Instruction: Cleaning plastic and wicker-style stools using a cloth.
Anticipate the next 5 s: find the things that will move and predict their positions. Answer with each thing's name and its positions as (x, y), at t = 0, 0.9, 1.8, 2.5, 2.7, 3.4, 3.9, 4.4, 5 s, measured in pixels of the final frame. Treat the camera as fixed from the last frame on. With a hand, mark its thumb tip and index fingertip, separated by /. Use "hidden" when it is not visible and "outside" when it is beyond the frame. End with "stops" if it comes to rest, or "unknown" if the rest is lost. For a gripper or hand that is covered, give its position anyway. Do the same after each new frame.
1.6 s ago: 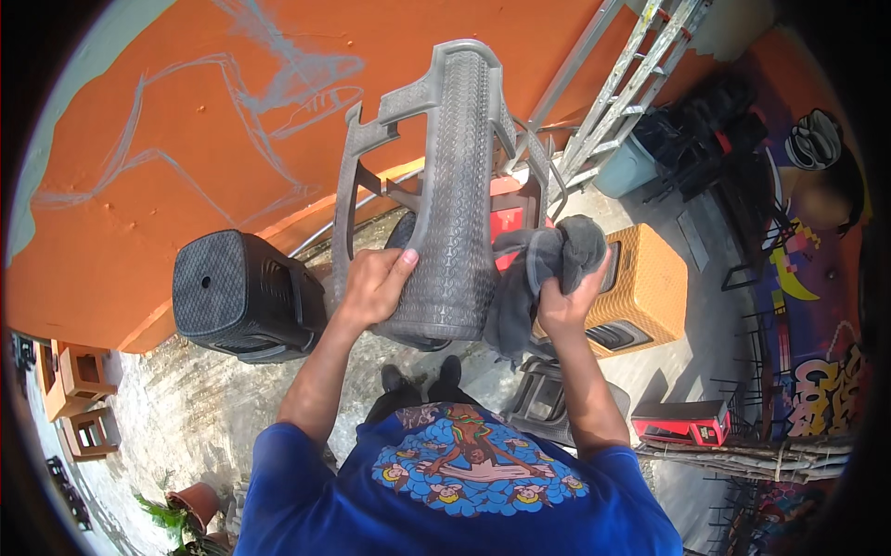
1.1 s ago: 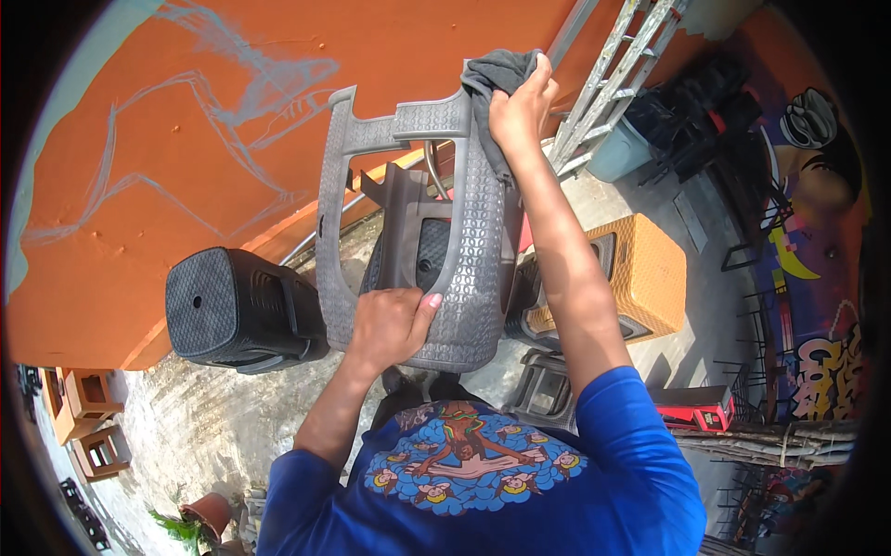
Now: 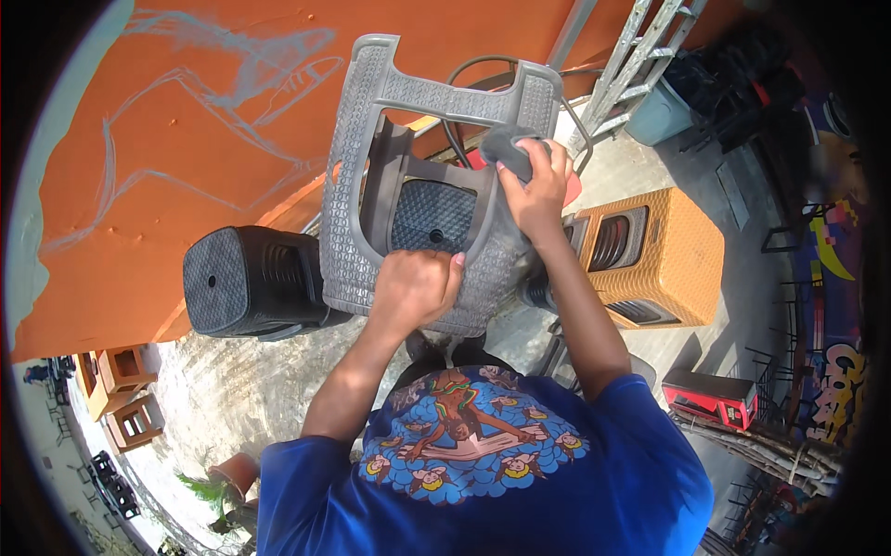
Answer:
gray wicker-pattern plastic stool with broken crossbar: (432, 195) (448, 192) (443, 198) (445, 214) (445, 223) (448, 192) (442, 205) (440, 210) (448, 229)
dark gray cloth: (507, 150) (532, 171) (487, 282) (567, 162) (527, 111) (312, 226) (316, 120) (374, 200) (362, 149)
left hand: (461, 260)/(439, 279) (475, 258)/(452, 277) (442, 250)/(411, 264) (470, 315)/(430, 313) (494, 329)/(453, 322) (501, 296)/(488, 282) (510, 307)/(476, 307) (412, 256)/(395, 248) (258, 163)/(307, 151)
right hand: (501, 170)/(520, 145) (527, 185)/(549, 169) (473, 299)/(486, 283) (576, 120)/(589, 117) (493, 85)/(505, 70) (298, 226)/(295, 206) (294, 139)/(282, 116) (376, 248)/(351, 217) (320, 194)/(294, 175)

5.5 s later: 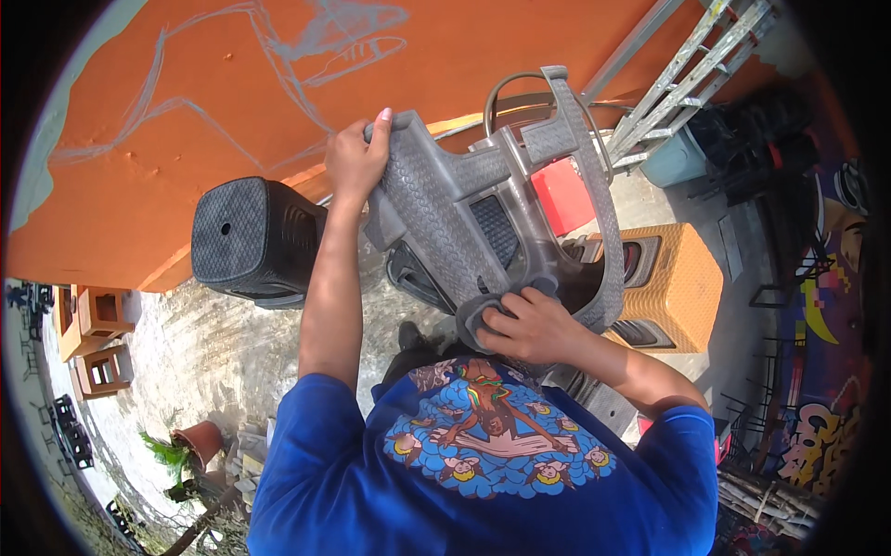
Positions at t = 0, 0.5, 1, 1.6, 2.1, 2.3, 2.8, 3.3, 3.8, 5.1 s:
gray wicker-pattern plastic stool with broken crossbar: (480, 215) (497, 237) (501, 210) (502, 196) (521, 187) (514, 187) (532, 195) (598, 146) (677, 48) (519, 186)
dark gray cloth: (487, 317) (447, 220) (571, 298) (591, 266) (501, 277) (517, 299) (550, 290) (602, 253) (764, 132) (529, 226)
left hand: (386, 112)/(375, 134) (393, 111)/(389, 130) (382, 86)/(364, 102) (361, 105)/(350, 127) (389, 97)/(371, 122) (371, 108)/(350, 127) (541, 247)/(558, 200) (569, 200)/(550, 125) (434, 197)/(322, 41) (469, 269)/(439, 223)
right hand: (496, 338)/(479, 326) (422, 262)/(414, 242) (541, 372)/(544, 354) (578, 279)/(595, 267) (476, 289)/(492, 273) (519, 299)/(534, 293) (548, 291)/(572, 294) (601, 248)/(614, 242) (802, 136)/(799, 101) (471, 259)/(477, 232)

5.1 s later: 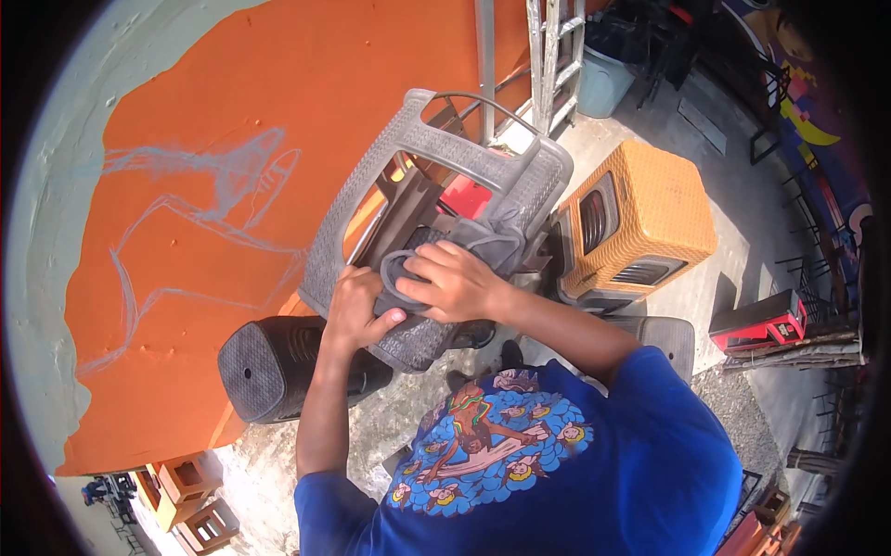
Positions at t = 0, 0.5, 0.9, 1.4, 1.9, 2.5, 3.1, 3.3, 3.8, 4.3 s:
gray wicker-pattern plastic stool with broken crossbar: (425, 229) (446, 227) (441, 217) (443, 216) (441, 214) (389, 193) (344, 193) (334, 172) (384, 148) (818, 339)
dark gray cloth: (452, 257) (528, 126) (450, 272) (533, 155) (502, 200) (529, 244) (466, 299) (537, 147) (557, 252) hidden
left hand: (413, 326)/(383, 296) (430, 302)/(399, 312) (435, 290)/(406, 305) (437, 287)/(408, 305) (442, 281)/(412, 298) (343, 240)/(363, 268) (243, 271)/(270, 229) (249, 311)/(269, 242) (242, 328)/(268, 222) (831, 173)/(840, 191)
right hand: (421, 312)/(407, 291) (529, 136)/(547, 124) (460, 285)/(465, 255) (529, 130)/(533, 133) (503, 201)/(516, 182) (518, 259)/(543, 240) (439, 310)/(437, 293) (522, 169)/(526, 152) (574, 226)/(574, 207) (811, 425)/(818, 350)

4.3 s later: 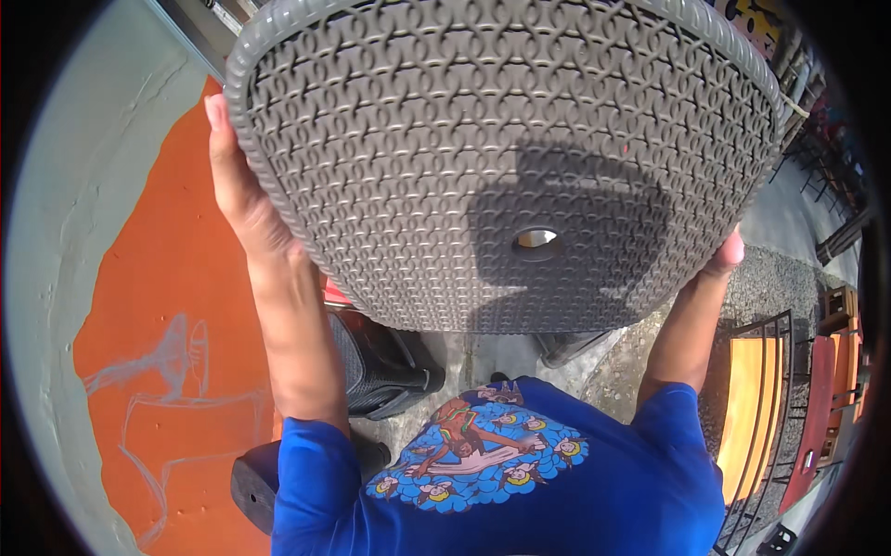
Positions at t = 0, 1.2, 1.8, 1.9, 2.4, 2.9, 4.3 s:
gray wicker-pattern plastic stool with broken crossbar: (501, 167) (564, 307) stops
dark gray cloth: hidden (605, 355) (571, 257) (544, 228) (540, 174) hidden (225, 315)
tan wicker-pattern plastic stool: (454, 202) (454, 202) (454, 202) (452, 195) (458, 174) (326, 117) (272, 358)
left hand: (194, 135)/(261, 78) (419, 374)/(416, 385) (394, 225)/(388, 235) (399, 199)/(395, 211) (411, 167)/(410, 179) (241, 230)/(219, 209) (257, 382)/(252, 376)
right hand: (740, 240)/(687, 147) (597, 327)/(610, 334) (541, 190)/(547, 204) (523, 159)/(524, 176) (490, 119)/(493, 132) (486, 7)/outside (210, 274)/(183, 257)

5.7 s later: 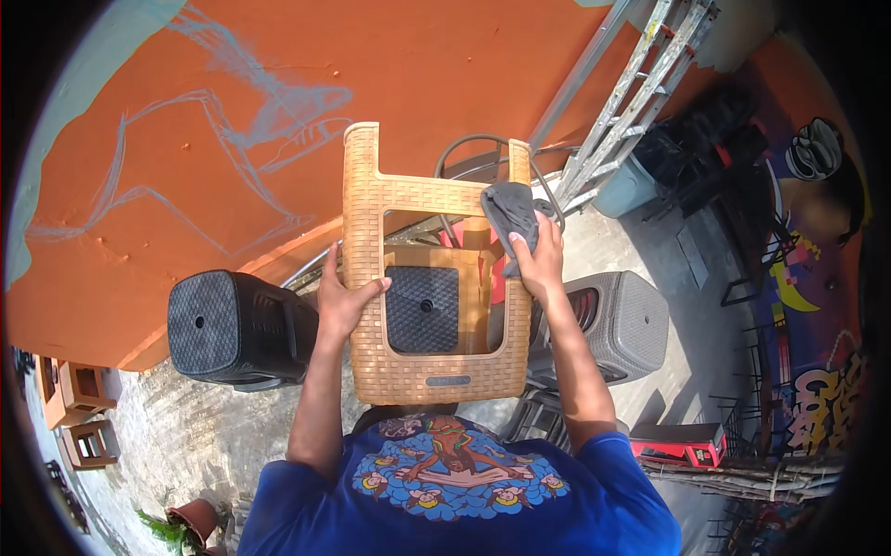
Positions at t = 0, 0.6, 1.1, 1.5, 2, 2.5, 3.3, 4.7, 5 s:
dark gray cloth: (511, 215) (518, 171) (446, 368) (533, 339) (397, 251) (376, 305) (406, 211) (519, 373) (480, 366)
tan wicker-pattern plastic stool: (437, 278) (438, 279) (449, 276) (448, 281) (463, 284) (452, 268) (455, 279) (453, 278) (436, 280)
left hand: (383, 281)/(344, 244) (387, 278)/(345, 238) (365, 255)/(376, 259) (364, 252)/(386, 263) (322, 282)/(394, 260) (327, 291)/(398, 269) (401, 281)/(402, 265) (382, 271)/(421, 261) (421, 279)/(492, 281)
right hand: (513, 235)/(535, 211) (531, 173)/(542, 167) (432, 404)/(436, 378) (523, 367)/(540, 350) (374, 235)/(367, 209) (398, 308)/(377, 288) (437, 202)/(437, 178) (535, 389)/(553, 381) (501, 359)/(520, 339)

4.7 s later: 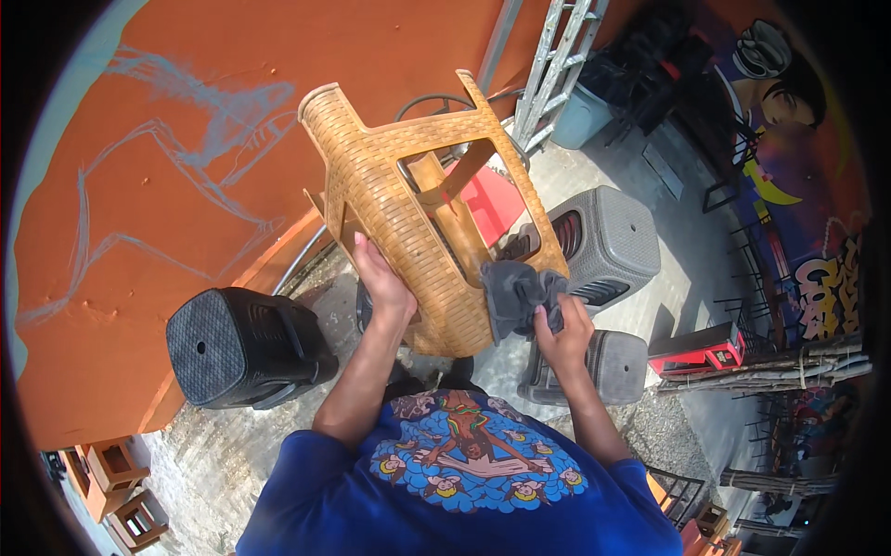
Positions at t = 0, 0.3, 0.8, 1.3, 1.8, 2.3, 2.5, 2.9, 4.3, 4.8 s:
dark gray cloth: (522, 297) (482, 292) (494, 268) (388, 169) (313, 155) (413, 320) (385, 325) (525, 290) (517, 295) (583, 139)
tan wicker-pattern plastic stool: (432, 222) (415, 227) (412, 263) (427, 242) (429, 246) (438, 235) (442, 242) (436, 249) (492, 235) (439, 219)
left hand: (361, 234)/(397, 216) (400, 224)/(469, 210) (350, 223)/(305, 205) (346, 223)/(352, 225) (329, 245)/(348, 222) (357, 224)/(373, 213) (371, 220)/(371, 213) (366, 216)/(370, 211) (356, 231)/(403, 248) (346, 226)/(370, 220)
right hand: (543, 309)/(558, 297) (500, 280)/(512, 253) (519, 228)/(523, 214) (402, 158)/(402, 142) (309, 137)/(306, 121) (403, 369)/(393, 357) (400, 334)/(382, 307) (530, 310)/(540, 287) (501, 268)/(500, 226) (598, 91)/(604, 80)

